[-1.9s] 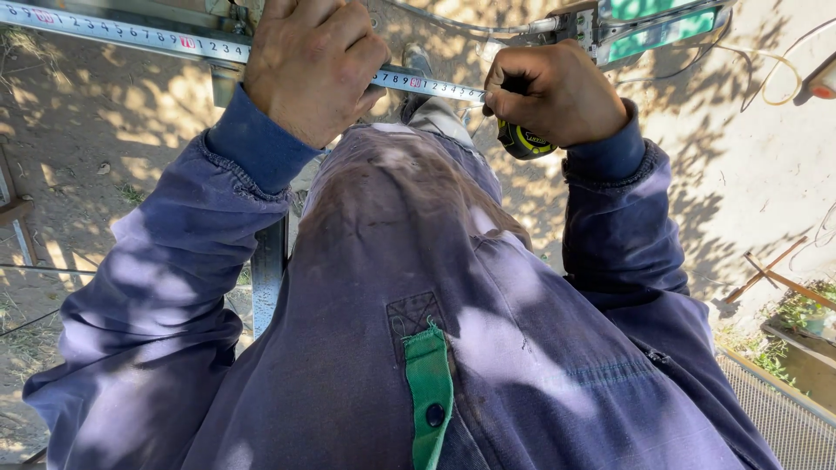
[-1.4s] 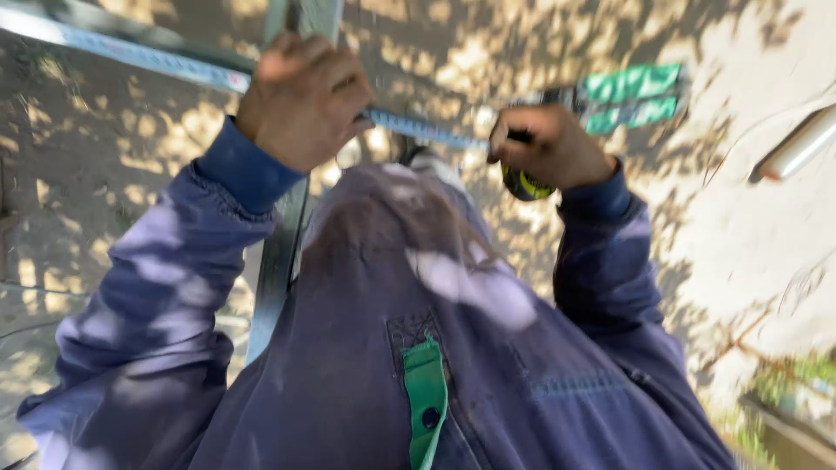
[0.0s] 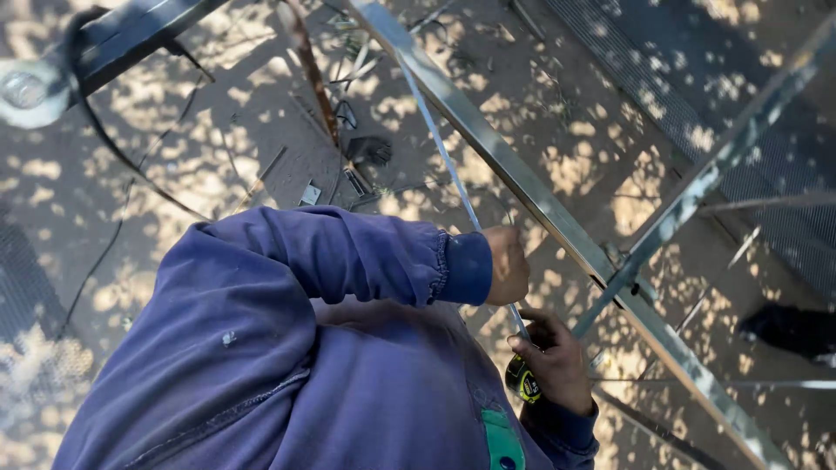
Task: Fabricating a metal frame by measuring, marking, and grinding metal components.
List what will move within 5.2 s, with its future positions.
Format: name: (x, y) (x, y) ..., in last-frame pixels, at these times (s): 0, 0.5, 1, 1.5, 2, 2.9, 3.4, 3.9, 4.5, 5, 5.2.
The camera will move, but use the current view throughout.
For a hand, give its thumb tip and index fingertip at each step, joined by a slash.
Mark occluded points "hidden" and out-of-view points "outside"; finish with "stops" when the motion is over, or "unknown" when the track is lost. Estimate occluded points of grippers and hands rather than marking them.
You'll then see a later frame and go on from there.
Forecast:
black and yellow tape measure: (524, 380) (413, 221) (172, 14) (129, 12) (129, 12) hidden hidden hidden hidden hidden hidden
triangular metal square: hidden outside outside outside outside outside outside outside (449, 351) (564, 353) (570, 310)
thin pointed metal scribing rod: hidden hidden hidden hidden hidden outside outside (360, 151) outside outside (522, 444)
left hand: (498, 289)/(497, 286) (412, 214)/(413, 160) outside outside outside outside outside outside (467, 315)/(510, 316) (564, 357)/(575, 350) (542, 306)/(560, 329)
right hand: (510, 341)/(518, 316) (450, 175)/(446, 169) (314, 36)/(315, 39) outside outside outside outside (328, 93)/(319, 96) (469, 369)/(479, 372) (579, 444)/(565, 416) (556, 389)/(547, 372)

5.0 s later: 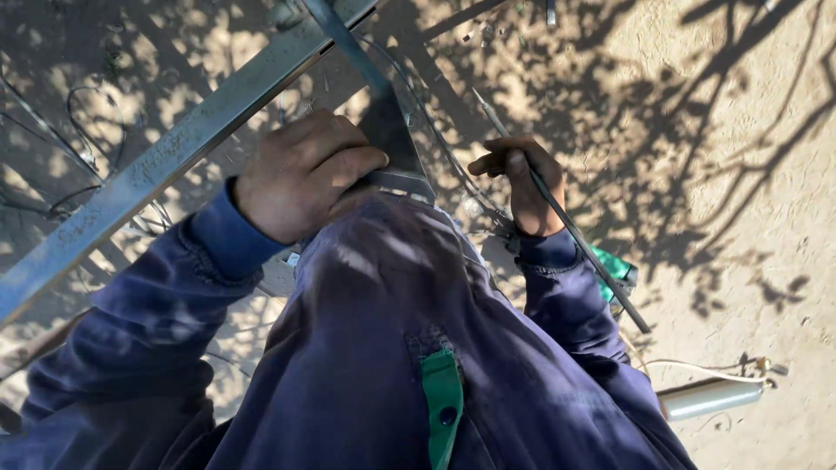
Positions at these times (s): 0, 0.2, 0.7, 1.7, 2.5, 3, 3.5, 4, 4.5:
triangular metal square: (395, 146) (368, 81) (388, 69) (393, 60) (382, 50) (440, 129) (448, 116) (427, 90) (412, 65)
thin pointed metal scribing rod: (559, 211) (503, 203) (469, 182) (459, 180) (443, 172) (496, 212) (501, 206) (473, 190) (501, 182)
long flat metal strip: (340, 37) (340, 37) (340, 37) (340, 37) outside outside outside outside outside
left hand: (380, 179)/(376, 155) (353, 134)/(378, 124) (369, 94)/(371, 106) (382, 93)/(371, 83) (354, 90)/(356, 78) (278, 20)/outside outside (311, 5)/outside (404, 91)/(397, 84)
right hand: (509, 152)/(481, 147) (452, 145)/(438, 139) (411, 121)/(410, 117) (395, 122)/(410, 112) (376, 119)/(392, 113) (441, 159)/(449, 154) (448, 149)/(455, 145) (426, 134)/(439, 131) (431, 129)/(423, 123)

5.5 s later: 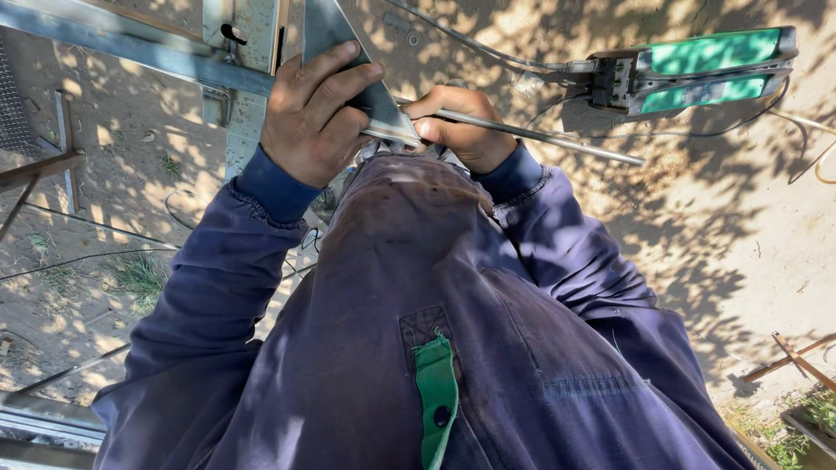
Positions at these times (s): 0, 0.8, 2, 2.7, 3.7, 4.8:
triangular metal square: (350, 72) (321, 69) (325, 80) (327, 82) (330, 79) (309, 84)
thin pointed metal scribing rod: (520, 132) (493, 138) (493, 141) (537, 230) (565, 269) (573, 176)
long flat metal strip: (144, 52) (116, 54) (113, 46) (133, 49) (121, 45) (89, 55)
left hand: (394, 122)/(358, 122) (332, 113)/(340, 100) (356, 116)/(340, 114) (351, 100)/(337, 113) (346, 102)/(333, 121) (339, 128)/(338, 124)
right hand: (417, 128)/(405, 121) (391, 133)/(385, 118) (385, 129)/(371, 120) (451, 172)/(444, 164) (448, 187)/(442, 183) (488, 116)/(459, 129)

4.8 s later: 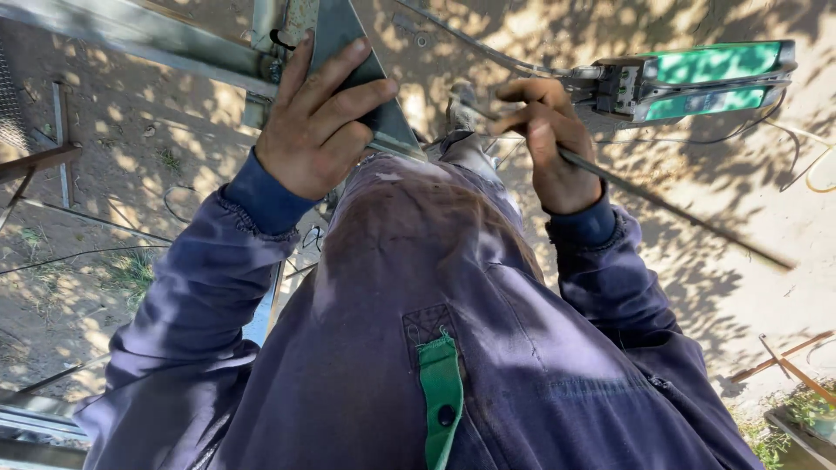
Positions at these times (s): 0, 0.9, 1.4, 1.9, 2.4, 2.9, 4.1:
triangular metal square: (355, 85) (338, 51) (392, 113) (405, 26) outside outside outside
thin pointed metal scribing rod: (620, 183) (435, 36) (544, 46) outside outside outside outside
long flat metal strip: (144, 50) (132, 127) (116, 99) (225, 126) (263, 172) (252, 192) (274, 146)
left hand: (381, 129)/(382, 125) (361, 103)/(362, 80) (418, 167)/(402, 155) (447, 87)/(419, 80) (435, 31)/(407, 29) outside outside
right hand: (542, 122)/(502, 134) (412, 59)/(403, 63) (522, 64)/(517, 80) outside outside outside outside

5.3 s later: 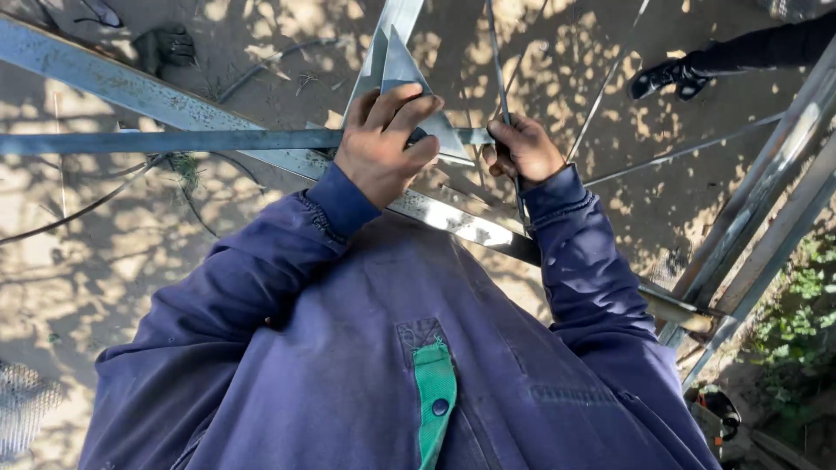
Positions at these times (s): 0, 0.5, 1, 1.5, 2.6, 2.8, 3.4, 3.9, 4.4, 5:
triangular metal square: (413, 104) (329, 78) (243, 29) (248, 17) (229, 3) (221, 1) outside outside outside outside
thin pointed metal scribing rod: (506, 111) (451, 90) (388, 24) (373, 23) (410, 104) (504, 100) (479, 155) (475, 164) (486, 159) (498, 163)
long flat metal strip: (222, 140) (205, 140) (92, 80) (83, 75) (58, 47) (67, 50) (92, 34) (93, 35) (92, 23) (112, 28)
left hand: (428, 139)/(422, 149) (363, 118)/(342, 108) (262, 65)/(244, 50) (311, 79)/(303, 77) (296, 72)/(324, 66) (295, 82)/(326, 65) (306, 65)/(321, 62) (315, 64)/(328, 63) (319, 46)/(312, 58) (331, 51)/(337, 49)
right hand: (493, 122)/(492, 138) (443, 113)/(451, 131) (368, 79)/(399, 73) (367, 73)/(392, 76) (407, 104)/(398, 89) (502, 98)/(477, 89) (447, 131)/(427, 133) (435, 135)/(419, 140) (432, 115)/(421, 140) (434, 110)/(420, 134)

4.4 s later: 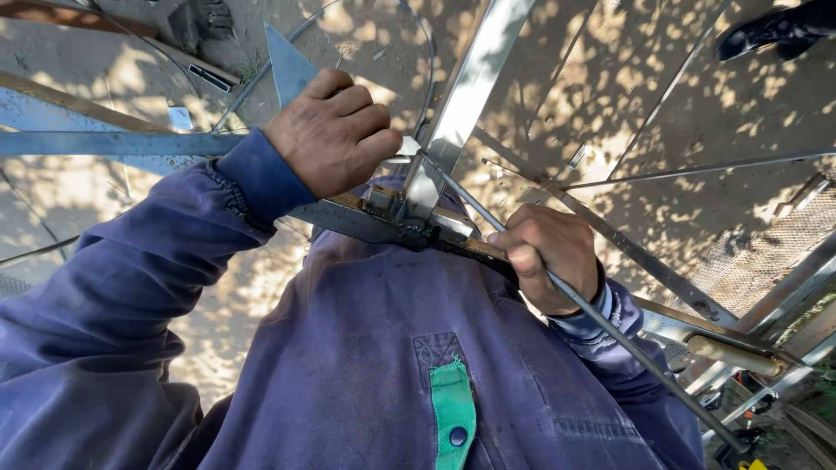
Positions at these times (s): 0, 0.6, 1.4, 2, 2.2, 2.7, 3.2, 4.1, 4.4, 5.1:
triangular metal square: (297, 76) (307, 78) (306, 81) (298, 84) (324, 94) (478, 139) (501, 126) (544, 206) (564, 219) (548, 211)
thin pointed metal scribing rod: (575, 298) (588, 300) (627, 289) (619, 284) (675, 247) (597, 146) (571, 106) (585, 180) (591, 191) (584, 184)
long flat metal strip: (170, 144) (188, 144) (192, 146) (191, 146) (201, 157) (253, 144) (249, 139) (464, 206) (477, 225) (468, 214)
left hand: (390, 129)/(382, 140) (401, 128)/(408, 125) (393, 148)/(393, 141) (390, 160)/(385, 151) (424, 157)/(414, 164) (544, 207)/(545, 207) (557, 195)/(562, 197) (561, 219)/(559, 236) (571, 217)/(561, 231) (555, 206)/(544, 230)
right hand: (520, 252)/(498, 245) (522, 239)/(497, 235) (558, 228)/(523, 236) (565, 238)/(525, 237) (640, 209)/(598, 220) (561, 161)/(554, 194) (561, 140)/(545, 147) (563, 215)/(549, 197) stops

